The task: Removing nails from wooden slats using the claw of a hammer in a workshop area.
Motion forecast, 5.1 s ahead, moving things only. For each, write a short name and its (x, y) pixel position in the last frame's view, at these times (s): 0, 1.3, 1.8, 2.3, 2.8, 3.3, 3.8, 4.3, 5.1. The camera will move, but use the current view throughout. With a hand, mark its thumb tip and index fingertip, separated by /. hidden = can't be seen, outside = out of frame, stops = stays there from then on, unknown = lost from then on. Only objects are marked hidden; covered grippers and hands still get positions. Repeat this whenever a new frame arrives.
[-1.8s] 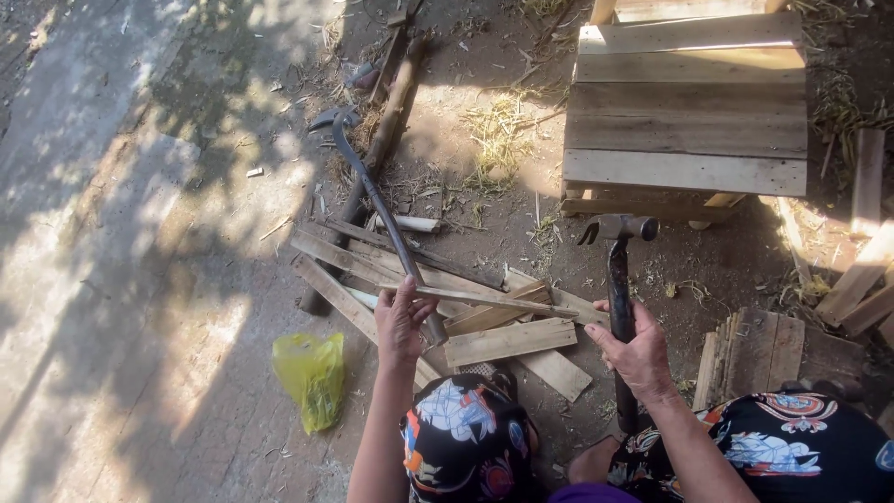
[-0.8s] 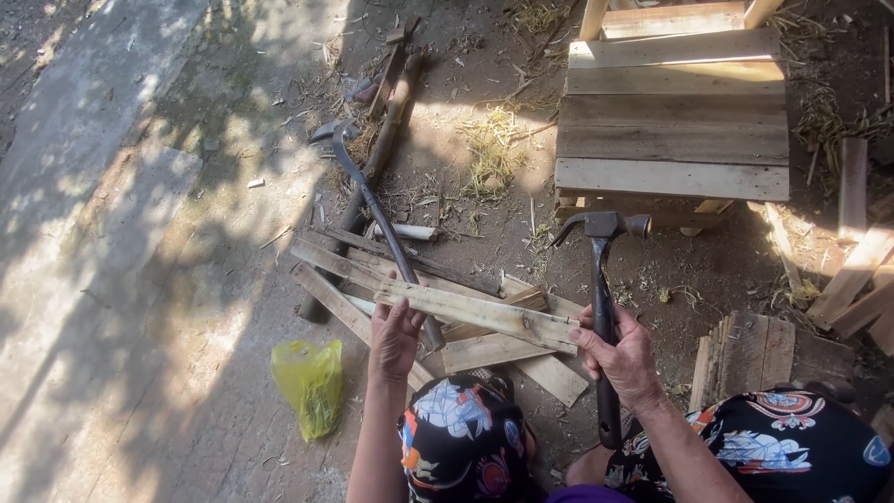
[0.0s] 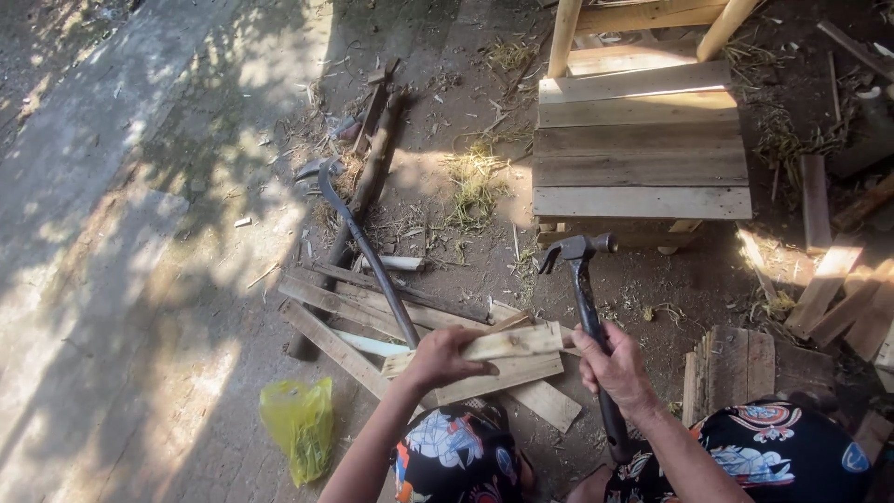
black-handled claw hammer: (590, 321) (603, 202) (588, 231) (504, 325) (483, 311) (484, 307) (478, 313) (480, 318) (468, 298)
long pale wooden slat with nails: (475, 348) (489, 233) (478, 244) (412, 357) (423, 355) stops
left hand: (496, 377)/(488, 337) (516, 236)/(504, 222) (496, 250)/(485, 228) (430, 348)/(409, 328) (440, 343)/(424, 326) stops
right hand: (580, 345)/(576, 335) (597, 230)/(610, 215) (578, 265)/(589, 238) (503, 338)/(499, 315) (476, 322)/(481, 299) (478, 315)/(480, 299) (475, 325)/(477, 302) (479, 332)/(482, 308) (465, 312)/(467, 289)

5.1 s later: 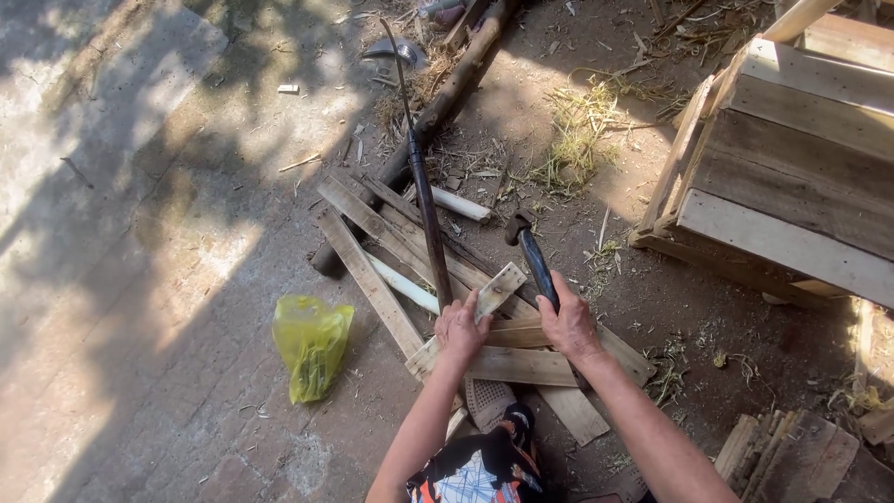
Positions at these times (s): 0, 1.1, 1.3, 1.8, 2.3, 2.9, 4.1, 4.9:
black-handled claw hammer: (545, 286) (648, 391) (669, 401) (667, 420) (682, 421) (686, 429) (601, 374) (665, 420)
long pale wooden slat with nails: (467, 320) (492, 345) (524, 369) (556, 392) (550, 397) (544, 404) (521, 354) (518, 383)
left hand: (490, 319)/(477, 293) (506, 321)/(511, 343) (529, 356)/(545, 377) (558, 387)/(562, 416) (554, 395)/(557, 408) (563, 417)/(552, 417) (544, 356)/(539, 365) (527, 396)/(524, 403)
right hand: (538, 302)/(545, 275) (636, 407)/(621, 390) (653, 412)/(637, 391) (653, 425)/(644, 409) (667, 432)/(661, 420) (674, 441)/(680, 444) (585, 370)/(587, 382) (655, 427)/(662, 426)

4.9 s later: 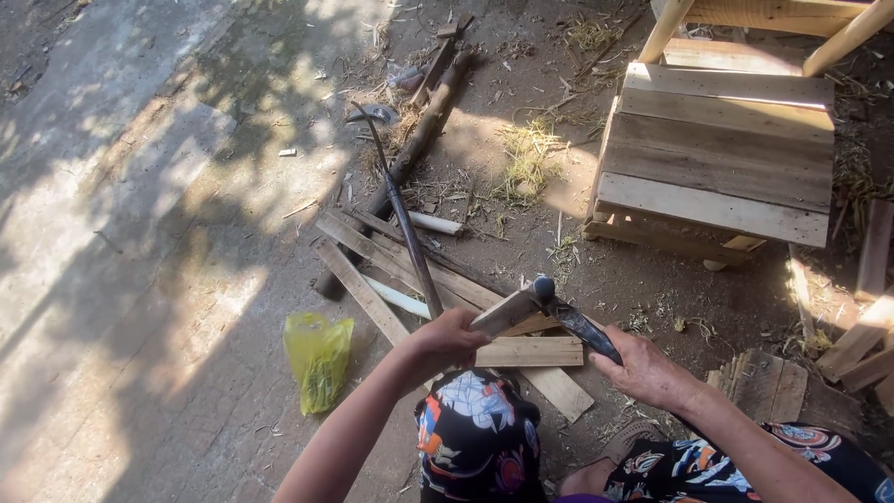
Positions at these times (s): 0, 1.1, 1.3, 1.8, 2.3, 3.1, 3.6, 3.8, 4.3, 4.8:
black-handled claw hammer: (603, 347) (569, 337) (580, 340) (579, 332) (561, 355) (574, 353) (570, 335) (576, 336) (580, 345) (591, 336)
long pale wooden slat with nails: (479, 328) (472, 323) (476, 326) (485, 327) (478, 331) (461, 320) (468, 319) (461, 319) (449, 328) (439, 328)
left hand: (487, 336)/(487, 345) (481, 324)/(485, 334) (484, 323)/(488, 333) (501, 323)/(498, 342) (493, 324)/(498, 339) (460, 299)/(488, 319) (481, 308)/(483, 328) (477, 314)/(465, 294) (485, 322)/(468, 291) (469, 332)/(462, 296)
right hand: (595, 352)/(604, 354) (551, 342)/(557, 350) (563, 343)/(569, 353) (565, 332)/(567, 340) (547, 356)/(553, 360) (554, 357)/(557, 358) (551, 332)/(557, 336) (558, 346)/(567, 350) (562, 352)/(571, 360) (571, 338)/(581, 338)

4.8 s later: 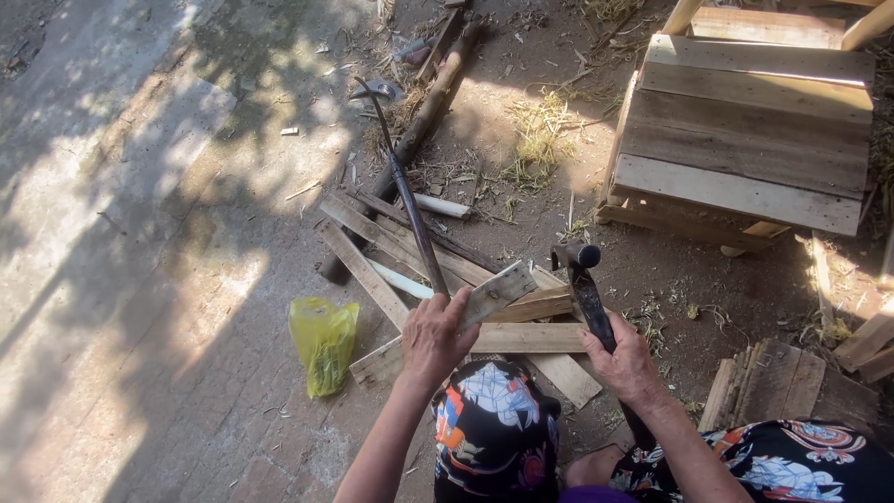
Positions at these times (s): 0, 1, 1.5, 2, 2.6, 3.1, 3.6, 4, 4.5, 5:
black-handled claw hammer: (601, 331) (592, 338) (580, 345) (580, 349) (554, 323) (566, 340) (587, 359) (594, 356) (612, 342) (594, 340)
long pale wooden slat with nails: (444, 324) (483, 331) (485, 327) (486, 331) (484, 330) (477, 328) (494, 295) (514, 286) (515, 282) (524, 249)
left hand: (475, 328)/(467, 291) (485, 318)/(500, 343) (491, 311)/(503, 341) (488, 315)/(508, 337) (490, 303)/(503, 325) (475, 301)/(495, 331) (514, 278)/(511, 287) (538, 286)/(533, 273) (510, 249)/(525, 256) (511, 222)/(522, 214)
right hand: (580, 334)/(589, 333) (577, 340)/(576, 347) (568, 337)/(570, 351) (570, 348)/(578, 350) (556, 335)/(564, 327) (556, 319)/(551, 335) (586, 339)/(573, 355) (585, 337)/(577, 349) (585, 339)/(593, 340) (569, 351)/(572, 340)

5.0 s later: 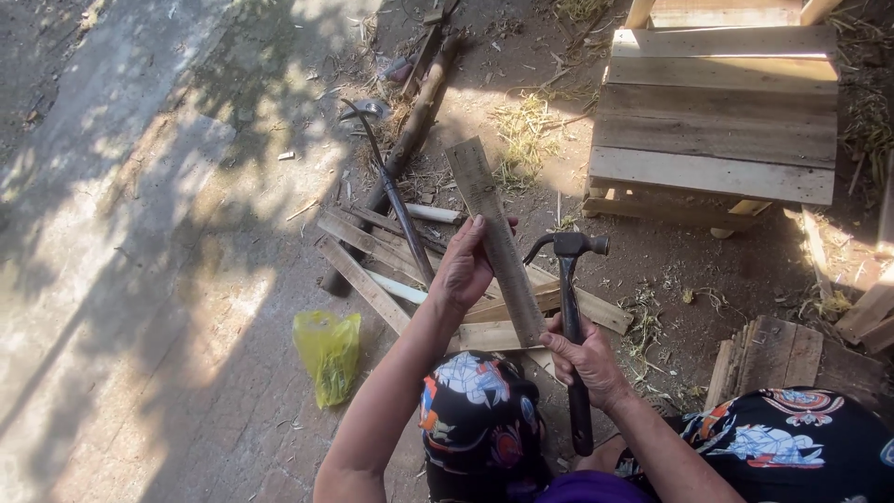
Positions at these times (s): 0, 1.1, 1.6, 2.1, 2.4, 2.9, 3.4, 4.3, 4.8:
black-handled claw hammer: (573, 328) (572, 381) (594, 384) (632, 376) (602, 366) (591, 360) (604, 384) (587, 371) (573, 376)
long pale wooden slat with nails: (499, 245) (483, 266) (492, 264) (443, 212) (475, 236) (473, 238) (493, 254) (489, 254) (450, 240)
left hand: (482, 220)/(494, 212) (501, 197)/(487, 202) (498, 193)/(480, 196) (433, 146)/(420, 146) (490, 170)/(465, 169) (492, 181)/(471, 180) (520, 217)/(501, 200) (515, 207)/(496, 196) (471, 179)/(439, 173)
right hand: (549, 340)/(553, 330) (560, 406)/(559, 406) (580, 410)/(581, 407) (614, 399)/(613, 397) (596, 392)/(592, 396) (592, 384)/(593, 389) (604, 412)/(613, 418) (588, 397)/(597, 403) (576, 379)/(580, 378)

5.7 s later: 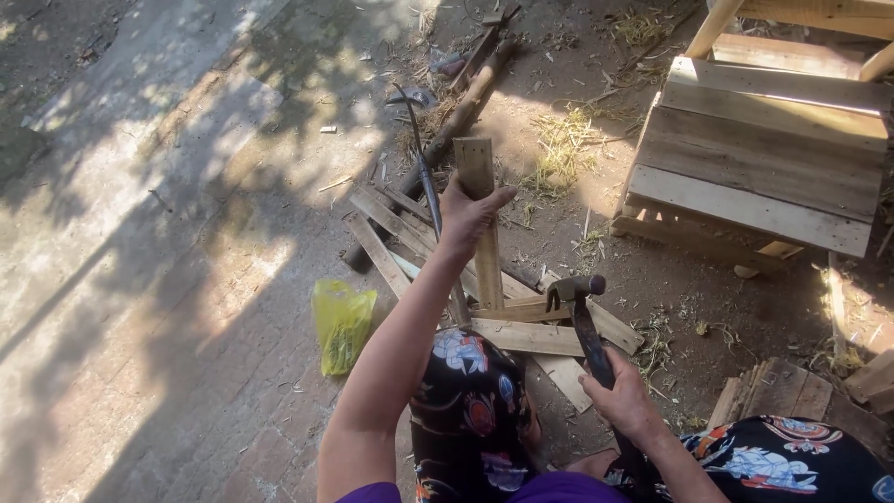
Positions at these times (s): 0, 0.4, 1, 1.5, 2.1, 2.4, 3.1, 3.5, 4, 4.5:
black-handled claw hammer: (601, 370) (609, 326) (599, 284) (597, 337) (648, 355) (634, 355) (622, 360) (617, 362) (619, 362) (612, 366)
long pale wooden slat with nails: (483, 231) (474, 233) (489, 267) (508, 289) (397, 277) (404, 269) stops
short brown wooden slat: (525, 310) (525, 310) (525, 310) (525, 310) (525, 310) (525, 310) (487, 219) (363, 55) (319, 85) (371, 186)
left hand: (512, 191)/(486, 171) (508, 237)/(501, 199) (525, 283)/(546, 244) (498, 293)/(503, 292) (405, 283)/(399, 282) (447, 287)/(431, 261) (519, 286)/(517, 281) (447, 235)/(454, 228) (440, 234)/(429, 229) (410, 263)/(405, 238)
right hand: (585, 376)/(586, 364) (584, 347)/(591, 333) (566, 298)/(580, 293) (575, 337)/(583, 339) (623, 350)/(626, 346) (609, 354)/(613, 352) (601, 356)/(605, 355) (597, 359)/(601, 359) stops

